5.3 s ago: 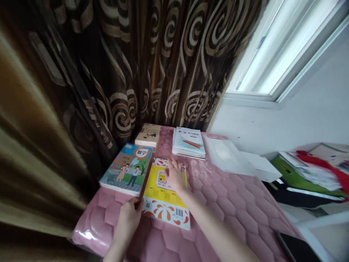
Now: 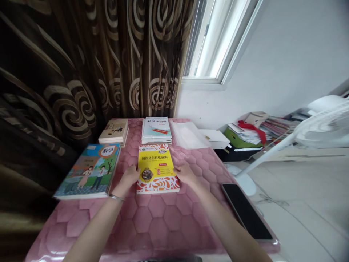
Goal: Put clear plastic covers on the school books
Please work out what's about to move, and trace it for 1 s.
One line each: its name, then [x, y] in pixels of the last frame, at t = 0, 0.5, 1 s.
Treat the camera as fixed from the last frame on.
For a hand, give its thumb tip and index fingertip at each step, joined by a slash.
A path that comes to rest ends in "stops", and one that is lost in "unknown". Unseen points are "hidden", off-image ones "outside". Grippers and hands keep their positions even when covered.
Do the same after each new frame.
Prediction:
left hand: [139, 168]/[137, 170] [141, 192]/[140, 173] [138, 194]/[142, 184]

